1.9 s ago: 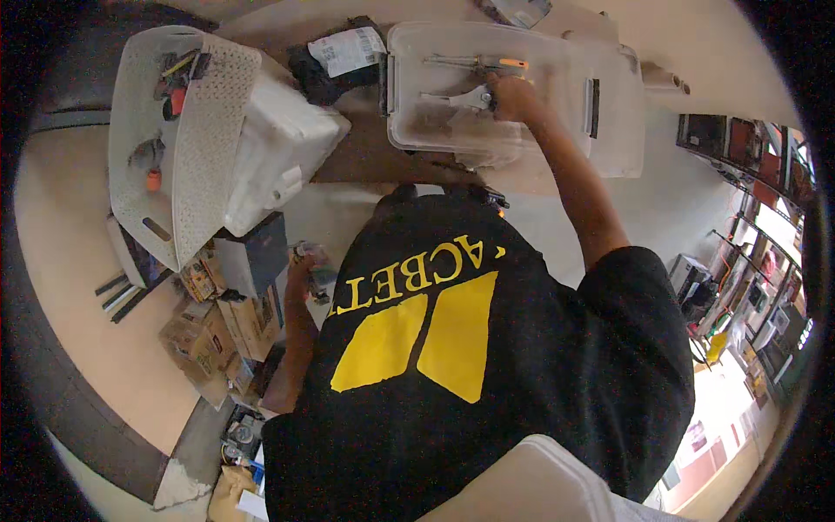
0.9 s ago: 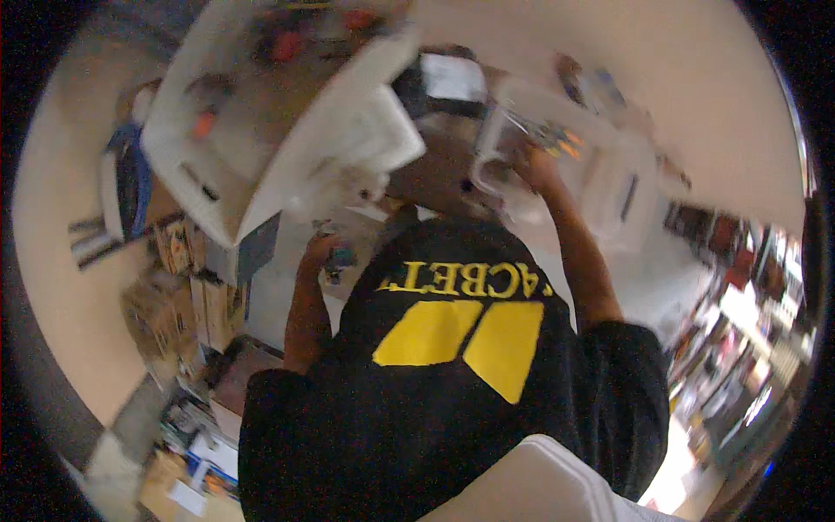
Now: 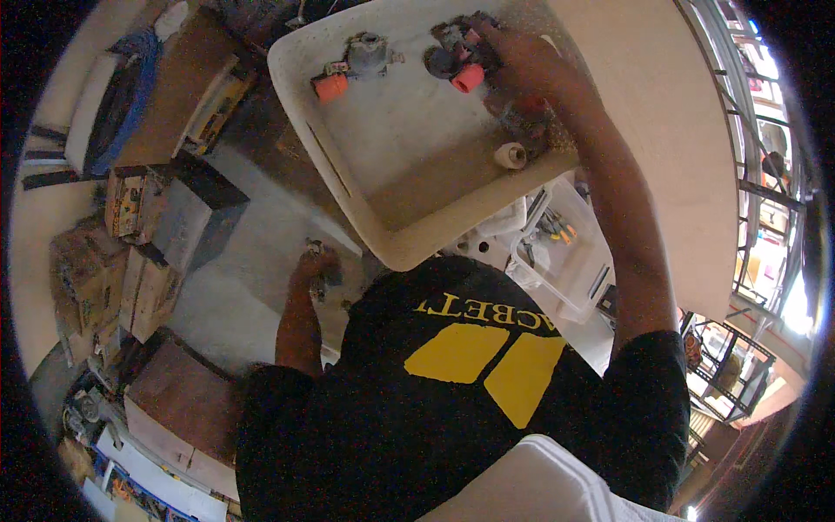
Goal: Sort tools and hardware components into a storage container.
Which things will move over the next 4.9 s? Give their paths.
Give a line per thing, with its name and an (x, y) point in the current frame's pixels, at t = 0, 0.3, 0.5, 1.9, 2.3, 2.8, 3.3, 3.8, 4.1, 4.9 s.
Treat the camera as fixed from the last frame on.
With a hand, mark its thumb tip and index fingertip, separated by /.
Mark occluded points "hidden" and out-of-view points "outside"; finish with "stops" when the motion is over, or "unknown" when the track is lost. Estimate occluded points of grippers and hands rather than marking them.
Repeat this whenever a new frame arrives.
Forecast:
round gray and red valve part: (467, 37) (475, 41) (594, 51) (547, 251) stops
gray and pink solenoid valve: (511, 111) (511, 111) (511, 111) (511, 111) (511, 111) (511, 111) (505, 97) (582, 114) (506, 125) (425, 80)
small clear organizer case with colorful parts: (326, 268) (324, 269) (321, 277) hidden hidden (331, 289) (334, 296) (330, 287) (328, 285) (334, 299)
teal and metal hand tool: (316, 270) (315, 269) (310, 274) (321, 277) (311, 293) (322, 288) (322, 291) (319, 284) (316, 283) (322, 296)
left hand: (333, 257)/(333, 258) (332, 260)/(328, 261) (326, 271)/(319, 272) (332, 276)/(335, 275) (330, 280)/(333, 276) (338, 278)/(334, 275) (333, 274)/(331, 273) (332, 272)/(324, 270) (334, 279)/(329, 272) (334, 286)/(332, 282)
right hand: (488, 64)/(471, 19) (499, 84)/(477, 38) (577, 58)/(580, 12) (558, 259)/(560, 253) (549, 254)/(564, 252) (617, 148)/(623, 127) (514, 122)/(507, 99) (570, 88)/(569, 81) (503, 134)/(492, 104) (371, 59)/(381, 35)

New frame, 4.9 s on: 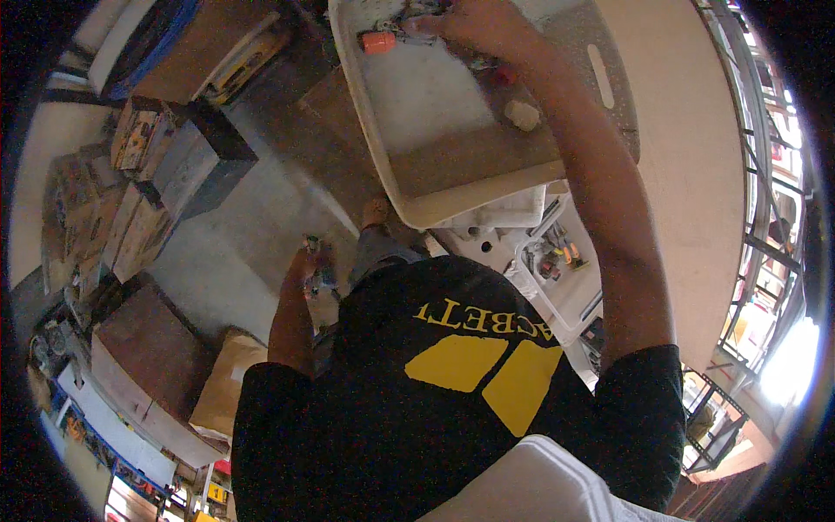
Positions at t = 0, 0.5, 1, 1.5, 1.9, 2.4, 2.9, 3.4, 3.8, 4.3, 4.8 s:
gray and pink solenoid valve: (480, 59) (534, 52) (629, 149) (620, 264) (554, 279) (546, 278) (549, 286) (549, 286) hidden hidden hidden
gray drain motor part: (420, 18) (494, 12) (629, 96) (627, 230) (568, 268) (569, 265) hidden hidden hidden hidden hidden
white pipe fitting: (522, 115) (522, 115) (522, 115) (522, 115) (522, 115) (522, 115) (522, 115) (522, 115) (524, 122) (621, 68) (567, 46)
small clear organizer case with colorful parts: (324, 268) (314, 262) (312, 259) hidden hidden hidden (312, 280) (325, 267) (326, 260) (317, 256) (322, 247)
teal and metal hand tool: (312, 262) (302, 262) (304, 252) hidden hidden hidden (303, 269) (312, 263) (315, 252) (305, 245) (311, 240)
left hand: (327, 254)/(325, 250) (314, 249)/(309, 245) (312, 239)/(307, 236) unknown
right hand: (435, 23)/(449, 6) outside/(510, 8) (648, 99)/(627, 86) (636, 251)/(631, 248) (573, 274)/(572, 285) (564, 268)/(570, 268) (573, 271)/(579, 274) (620, 150)/(620, 124) (533, 147)/(526, 114) (606, 51)/(599, 47) (503, 77)/(512, 57)

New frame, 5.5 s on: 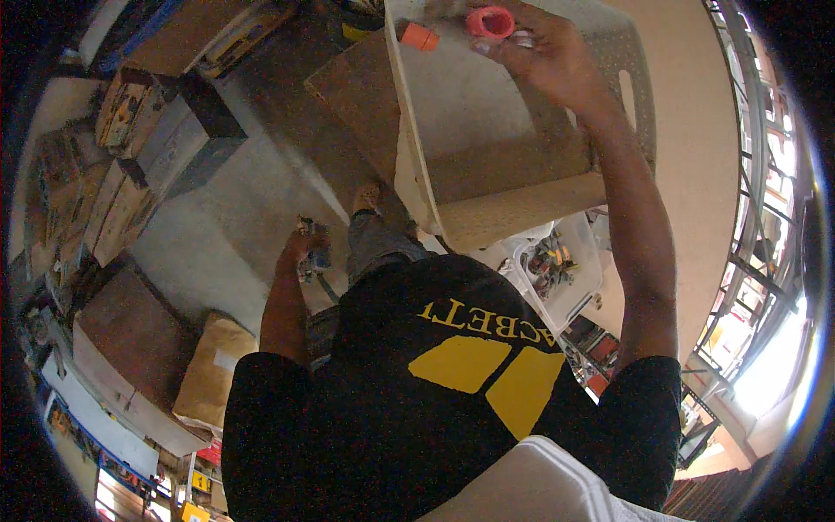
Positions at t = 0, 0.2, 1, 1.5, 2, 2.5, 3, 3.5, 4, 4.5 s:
white pipe fitting: (522, 38) (535, 50) (571, 87) (565, 84) (560, 80) (610, 83) (571, 75) (562, 71) stops
red-pink pipe fitting: (491, 23) (527, 16) (487, 28) stops
orange pipe fitting: (591, 122) (591, 122) (591, 122) (560, 111) (422, 56) stops
black round cap: (531, 58) (531, 58) (531, 58) (531, 58) (541, 52) (588, 54) (554, 55) (471, 114) stops
small clear organizer case with colorful parts: (317, 254) (316, 251) (311, 236) (313, 240) (320, 228) (318, 240) (316, 232) stops
teal and metal hand tool: (307, 247) (306, 240) (300, 228) (301, 230) (306, 219) stops
left hand: (323, 234)/(319, 233) (325, 231)/(319, 232) (316, 221)/(314, 220) (321, 219)/(315, 222) (325, 210)/(323, 215) stops
right hand: (479, 46)/(478, 9) (516, 27)/(515, 15) (556, 70)/(553, 65) (568, 112)/(576, 106) (536, 65)/(530, 50) (621, 49)/(585, 36) (559, 29)/(537, 31) (553, 29)/(537, 44) (544, 80)/(551, 64) (555, 42)/(540, 42)

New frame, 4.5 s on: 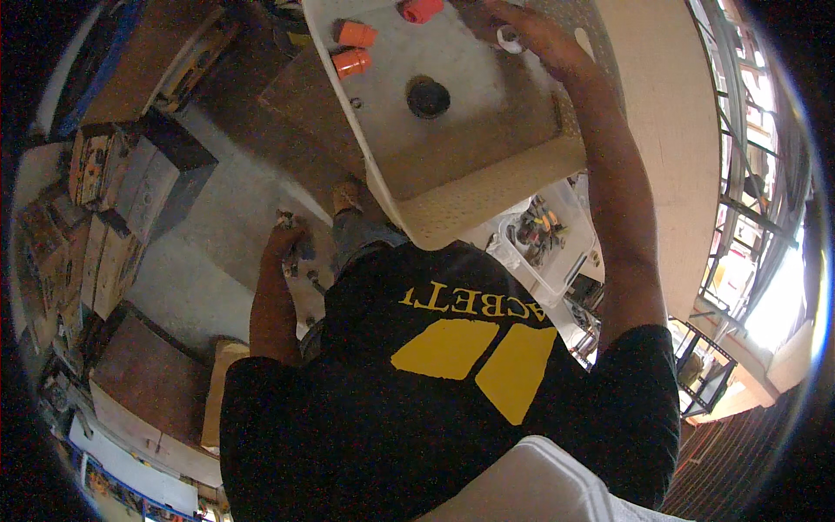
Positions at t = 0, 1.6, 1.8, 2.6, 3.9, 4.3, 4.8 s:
white pipe fitting: (510, 38) hidden hidden (528, 198) stops
small clear organizer case with colorful parts: (303, 243) (308, 226) (312, 234) (422, 255) (512, 225) (505, 216) (501, 220)
teal and metal hand tool: (288, 239) (291, 243) (300, 263) (433, 305) (486, 263) (480, 264) (459, 265)
left hand: (301, 226)/(301, 227) (301, 224)/(304, 222) (297, 229)/(306, 226) (421, 250)/(414, 233) (468, 247)/(458, 236) (461, 248)/(452, 239) (445, 251)/(435, 242)
right hand: (495, 11)/(481, 13) (419, 39)/(412, 5) unknown

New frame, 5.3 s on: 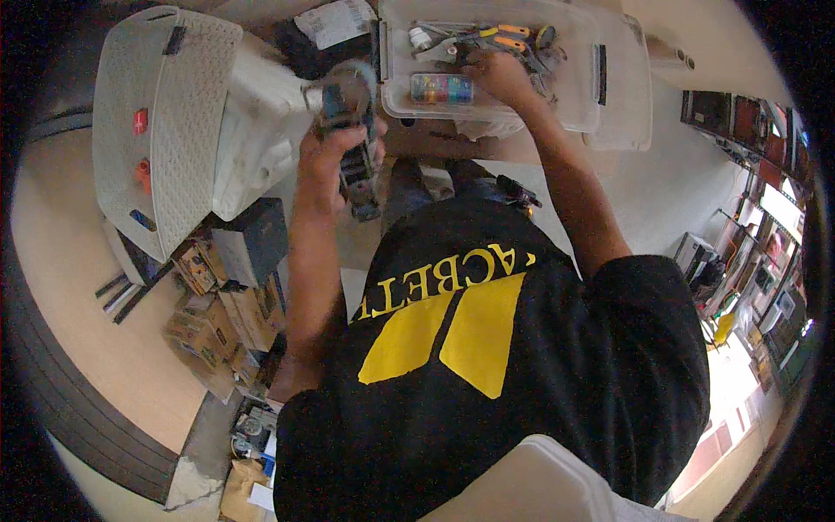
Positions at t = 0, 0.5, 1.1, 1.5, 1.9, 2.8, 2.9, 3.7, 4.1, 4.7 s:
teal and metal hand tool: (351, 134) (551, 51) (528, 82) (510, 84) (510, 84) (510, 84) (510, 84) (510, 84) (510, 84) hidden
clear plastic storage container: (491, 63) (491, 63) (491, 63) (491, 63) (490, 59) (465, 67) (495, 60) (505, 64) stops
small blue and white cardboard box: outside outside outside outside outside outside outside outside outside (447, 18)
left hand: (360, 129)/(365, 111) (528, 61)/(527, 41) (508, 97)/(504, 84) (461, 62)/(457, 46) (392, 90)/(363, 73) (381, 77)/(346, 72) (412, 57)/(377, 48) outside outside (392, 6)/outside
right hand: (470, 73)/(474, 68) (576, 121)/(581, 113) (600, 116)/(611, 115) (592, 104)/(592, 108) (603, 71)/(601, 76) outside outside outside outside outside

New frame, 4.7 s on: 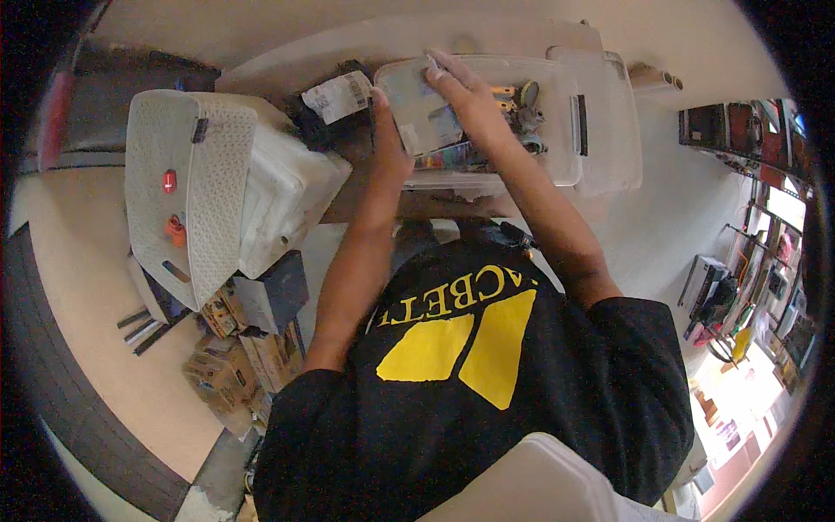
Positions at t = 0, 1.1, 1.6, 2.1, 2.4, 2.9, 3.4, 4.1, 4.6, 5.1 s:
small blue and white cardboard box: (423, 107) (398, 122) (428, 95) (427, 104) (406, 115) (397, 121) (397, 126) (390, 117) (397, 112) (407, 118)
left hand: (379, 92)/(413, 75) (339, 126)/(375, 91) (428, 160)/(398, 97) (418, 143)/(398, 89) (348, 126)/(366, 99) (342, 135)/(350, 114) (357, 131)/(368, 118) (351, 139)/(359, 125) (359, 136)/(377, 129) (368, 132)/(386, 126)
right hand: (429, 75)/(430, 54) (422, 155)/(433, 86) (419, 133)/(450, 67) (427, 140)/(436, 90) (415, 146)/(421, 104) (441, 101)/(433, 68) (432, 117)/(414, 95) (419, 145)/(412, 121) (431, 144)/(437, 132) (419, 134)/(431, 106)

